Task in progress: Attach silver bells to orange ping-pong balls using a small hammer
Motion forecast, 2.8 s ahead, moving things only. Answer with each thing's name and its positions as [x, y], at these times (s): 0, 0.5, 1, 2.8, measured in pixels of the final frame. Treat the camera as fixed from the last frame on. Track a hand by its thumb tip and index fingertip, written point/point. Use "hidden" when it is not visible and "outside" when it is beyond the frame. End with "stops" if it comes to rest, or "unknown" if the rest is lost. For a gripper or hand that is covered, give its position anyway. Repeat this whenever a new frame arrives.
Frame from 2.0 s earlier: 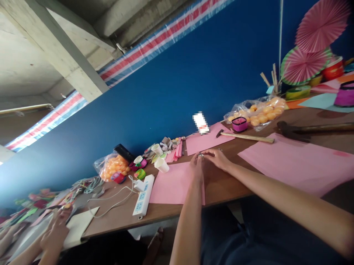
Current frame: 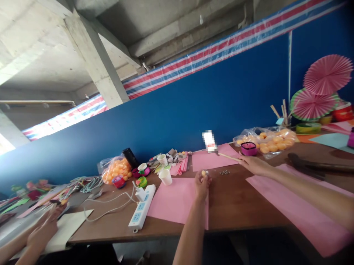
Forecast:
small wooden-handled hammer: [236, 159] [225, 168] hidden [226, 169]
right hand: [240, 160]/[238, 161] [234, 171]/[228, 170] unknown

